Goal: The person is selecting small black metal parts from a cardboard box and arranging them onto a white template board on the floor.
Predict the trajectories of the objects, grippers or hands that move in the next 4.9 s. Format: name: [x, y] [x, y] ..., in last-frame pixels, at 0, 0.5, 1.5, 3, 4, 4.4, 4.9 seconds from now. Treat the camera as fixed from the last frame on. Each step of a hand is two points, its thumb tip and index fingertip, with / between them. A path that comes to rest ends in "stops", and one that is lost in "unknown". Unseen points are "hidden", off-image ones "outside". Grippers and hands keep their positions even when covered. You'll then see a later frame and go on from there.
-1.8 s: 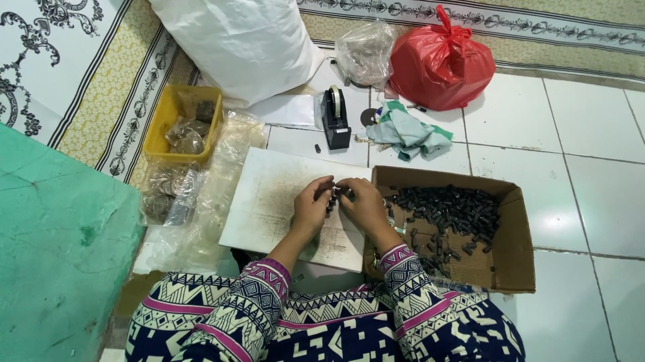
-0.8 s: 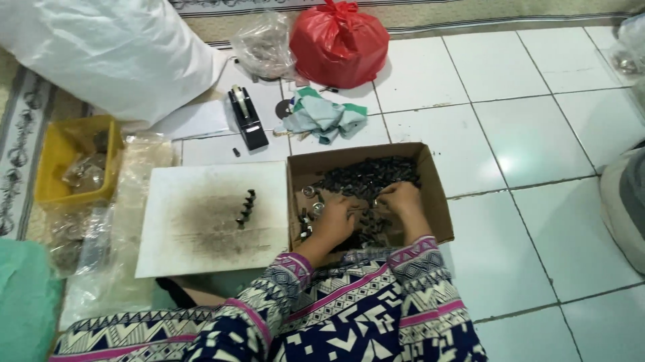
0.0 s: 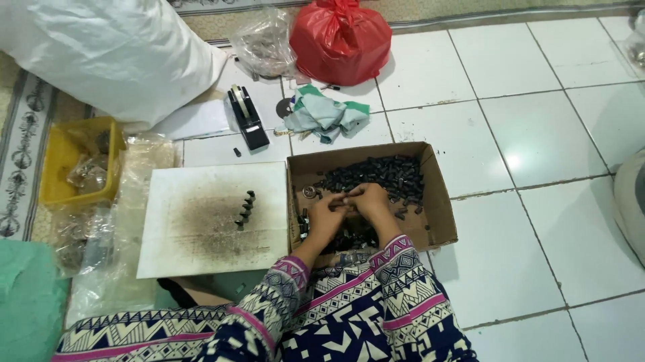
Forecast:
small black metal part: [344, 202] [276, 233] [244, 242] [235, 235] [227, 233] stops
left hand: [344, 209]/[344, 196] [275, 249]/[267, 240] [231, 253]/[232, 242] [210, 242]/[212, 235] [200, 235]/[198, 222] [243, 239]/[242, 225] [351, 220]/[350, 210]
right hand: [349, 202]/[351, 197] [276, 237]/[281, 233] [233, 246]/[234, 245] [229, 240]/[232, 230] [221, 235]/[225, 226] [311, 222]/[315, 212] [366, 203]/[364, 197]

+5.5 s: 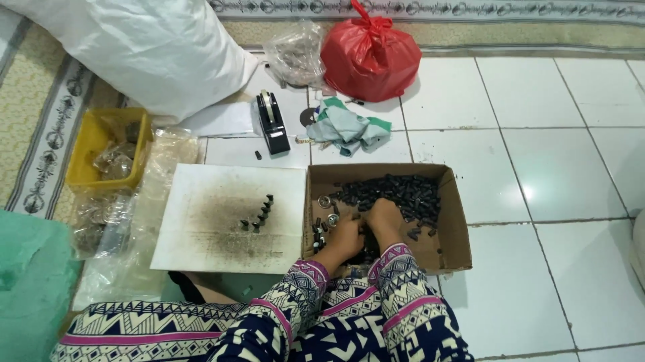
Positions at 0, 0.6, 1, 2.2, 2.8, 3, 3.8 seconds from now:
small black metal part: hidden [297, 237] [246, 249] [256, 263] [263, 266] [261, 267] [243, 210]
left hand: [362, 236]/[362, 229] [297, 250]/[300, 236] [237, 264]/[241, 254] [249, 276]/[251, 264] [253, 278]/[256, 265] [252, 281]/[257, 269] [220, 218]/[222, 204]
right hand: [377, 213]/[377, 216] [300, 244]/[301, 238] [245, 257]/[248, 251] [255, 268]/[253, 265] [255, 274]/[257, 267] [257, 273]/[258, 267] [245, 212]/[244, 207]

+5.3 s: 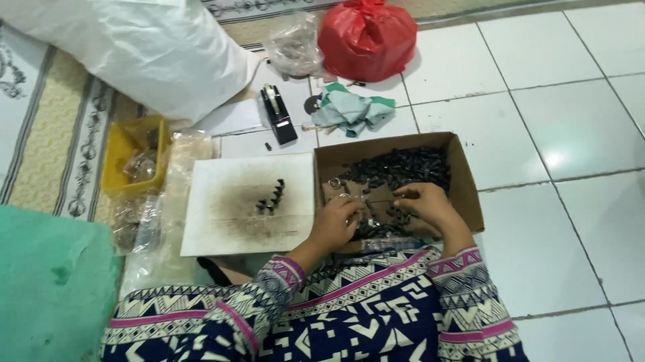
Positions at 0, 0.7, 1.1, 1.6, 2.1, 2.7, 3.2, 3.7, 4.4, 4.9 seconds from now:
small black metal part: hidden hidden [374, 193] [306, 213] [273, 229] [281, 245] [273, 211] [270, 199] stops
left hand: [356, 215]/[363, 207] [386, 211]/[380, 211] [379, 199]/[377, 194] [301, 224]/[301, 216] [262, 245]/[262, 233] [269, 252]/[272, 242] [261, 223]/[260, 209] [248, 200]/[251, 186] [259, 209]/[261, 201] [364, 212]/[369, 205]
right hand: [396, 205]/[397, 194] [398, 198]/[397, 202] [382, 190]/[382, 190] [307, 217]/[306, 212] [263, 234]/[264, 231] [269, 250]/[273, 248] [265, 216]/[266, 210] [264, 199]/[263, 197] [293, 197]/[290, 192] [425, 199]/[426, 191]

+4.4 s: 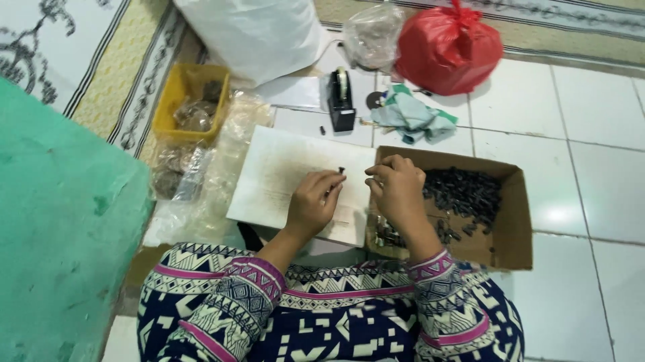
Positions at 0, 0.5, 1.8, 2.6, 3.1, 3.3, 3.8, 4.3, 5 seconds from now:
small black metal part: hidden hidden [445, 208] [359, 207] [354, 206] [354, 209] [353, 205] [334, 170] [330, 172]
left hand: [340, 184]/[345, 177] [435, 217]/[442, 211] [452, 218]/[448, 210] [365, 221]/[362, 211] [351, 215]/[350, 208] [348, 215]/[349, 209] [347, 211]/[347, 206] [313, 167]/[314, 156] [315, 166]/[317, 157]
right hand: [369, 182]/[368, 176] [493, 221]/[494, 213] [456, 216]/[454, 208] [370, 214]/[370, 207] [358, 209]/[359, 206] [355, 210]/[355, 209] [354, 213]/[355, 206] [337, 169]/[336, 165] [336, 170]/[335, 167]

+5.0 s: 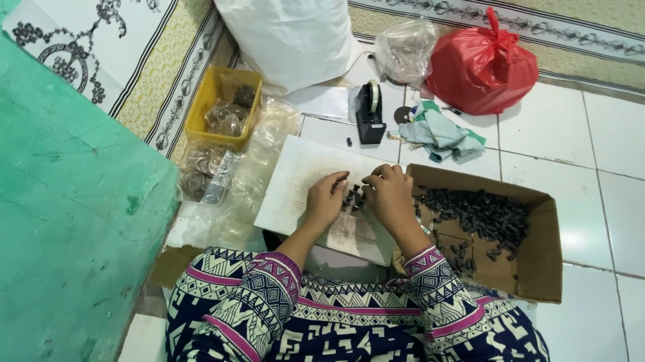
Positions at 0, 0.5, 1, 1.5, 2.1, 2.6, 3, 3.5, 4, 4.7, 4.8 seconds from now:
small black metal part: hidden hidden hidden hidden hidden [379, 231] [378, 230] [375, 226] [376, 228] [382, 244] [380, 245]
left hand: [346, 183]/[348, 173] [407, 217]/[413, 212] [483, 255]/[487, 247] [486, 245]/[490, 232] [468, 245]/[472, 222] [396, 257]/[401, 233] [383, 242]/[386, 235] [383, 242]/[380, 232] [381, 243]/[379, 230] [383, 257]/[386, 246] [384, 257]/[385, 246]
right hand: [367, 188]/[365, 185] [508, 233]/[510, 224] [503, 242]/[502, 238] [499, 242]/[496, 243] [479, 235]/[480, 227] [395, 246]/[394, 234] [390, 241]/[390, 233] [397, 234]/[397, 228] [391, 238]/[391, 233] [393, 254]/[392, 243] [391, 252]/[390, 244]

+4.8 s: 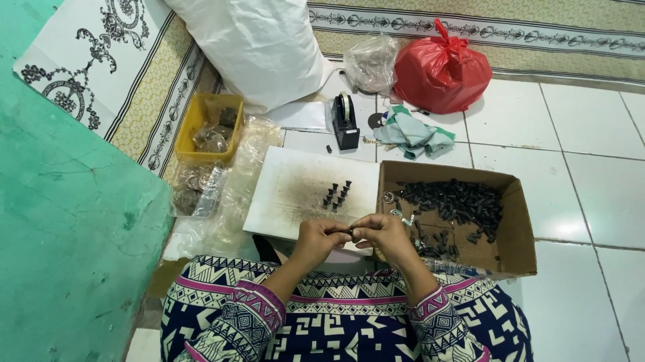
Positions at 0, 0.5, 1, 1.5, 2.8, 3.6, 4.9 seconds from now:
small black metal part: [350, 232] [346, 220] [342, 170] [340, 158] hidden [346, 169] [346, 169]
left hand: [347, 238]/[348, 228] [343, 226]/[344, 216] [340, 176]/[342, 167] [338, 162]/[339, 151] [358, 172]/[370, 164] [435, 215]/[440, 207] [413, 203]/[408, 193]
right hand: [353, 233]/[354, 227] [349, 221]/[350, 217] [348, 172]/[347, 166] [343, 162]/[345, 156] [421, 163]/[423, 155] [456, 208]/[453, 207] [412, 196]/[413, 191]

